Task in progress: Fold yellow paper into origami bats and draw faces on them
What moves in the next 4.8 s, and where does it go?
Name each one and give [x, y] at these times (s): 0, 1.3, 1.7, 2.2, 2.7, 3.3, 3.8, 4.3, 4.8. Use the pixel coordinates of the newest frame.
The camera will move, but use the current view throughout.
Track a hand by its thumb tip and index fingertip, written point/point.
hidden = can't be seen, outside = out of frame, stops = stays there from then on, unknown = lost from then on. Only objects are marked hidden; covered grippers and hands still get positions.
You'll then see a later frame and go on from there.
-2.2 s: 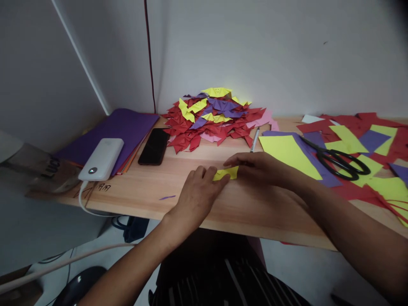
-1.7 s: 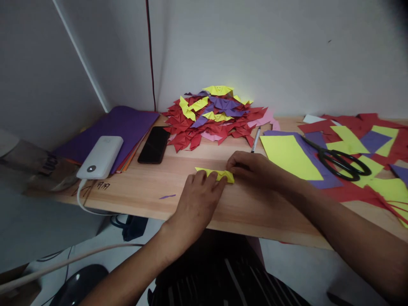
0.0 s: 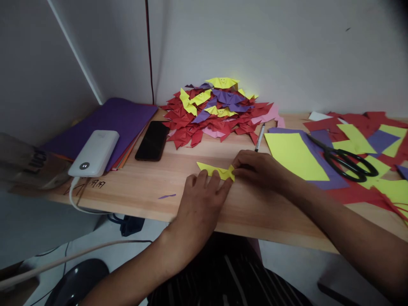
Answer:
right hand: [234, 170]/[237, 172] [227, 167]/[232, 170] [227, 167]/[231, 169] [227, 167]/[232, 169] [228, 167]/[231, 169] [233, 166]/[228, 168] [233, 165]/[228, 168] [243, 173]/[230, 174] unknown

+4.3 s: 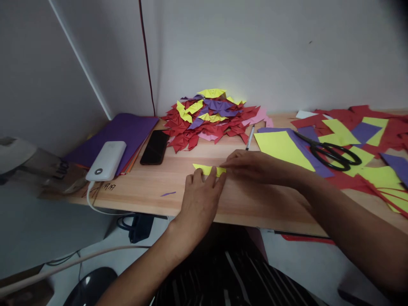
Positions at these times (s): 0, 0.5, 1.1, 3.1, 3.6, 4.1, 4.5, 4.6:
yellow origami bat: [210, 170] [209, 170] [210, 170] [212, 170] [213, 171] [214, 160] stops
left hand: [214, 189]/[225, 174] [213, 192]/[223, 177] [213, 193]/[223, 177] [214, 196]/[224, 180] [212, 198]/[226, 183] [213, 170]/[217, 177] [214, 158]/[217, 164] [212, 159]/[215, 163]

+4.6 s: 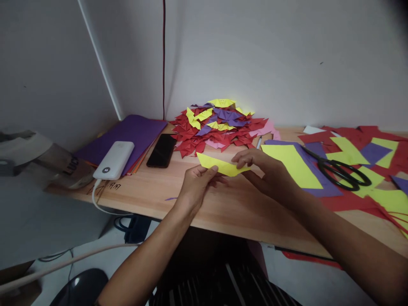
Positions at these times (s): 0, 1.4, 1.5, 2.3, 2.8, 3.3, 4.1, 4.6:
left hand: [220, 167]/[222, 171] [224, 173]/[224, 168] [224, 173]/[224, 166] [224, 173]/[224, 169] [226, 174]/[220, 167] [225, 176]/[220, 161] [226, 178]/[220, 165] [228, 181]/[222, 168]
right hand: [244, 169]/[240, 170] [230, 173]/[232, 175] [229, 172]/[231, 172] [229, 173]/[230, 172] [228, 174]/[227, 176] [226, 174]/[231, 173] [228, 173]/[229, 178] [226, 178]/[230, 181]

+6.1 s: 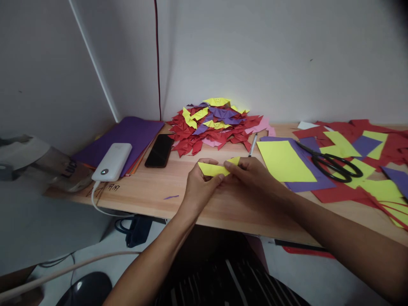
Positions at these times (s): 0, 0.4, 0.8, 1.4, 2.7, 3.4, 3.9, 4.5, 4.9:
yellow origami bat: [219, 169] [222, 163] [227, 168] [226, 162] [220, 163] [221, 163] [219, 164] stops
left hand: [224, 175]/[215, 164] [226, 176]/[219, 164] [226, 178]/[227, 171] [232, 174]/[230, 169] [226, 169]/[222, 169] [221, 165]/[214, 169] [227, 167]/[220, 169] [222, 164]/[216, 165] [226, 169]/[221, 169]
right hand: [224, 167]/[235, 179] [225, 166]/[225, 170] [228, 170]/[232, 174] [227, 171]/[230, 173] [223, 171]/[228, 176] [222, 173]/[223, 178] [220, 176]/[222, 182] stops

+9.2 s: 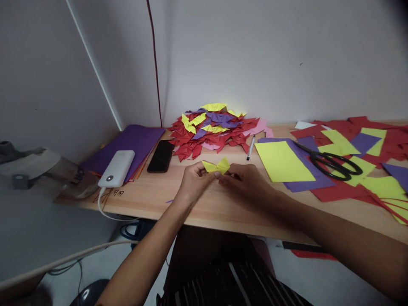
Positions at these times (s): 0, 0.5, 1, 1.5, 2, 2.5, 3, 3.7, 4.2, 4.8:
yellow origami bat: [217, 167] [219, 168] [222, 170] [222, 171] [223, 168] [225, 168] [229, 169] [227, 169] [226, 167] [225, 165]
left hand: [222, 173]/[220, 170] [223, 173]/[221, 166] [223, 177]/[221, 166] [215, 167]/[215, 162] [225, 177]/[221, 185] [225, 180]/[223, 190] [224, 183]/[223, 192] [226, 179]/[222, 189] [225, 179]/[222, 190] [225, 176]/[221, 189]

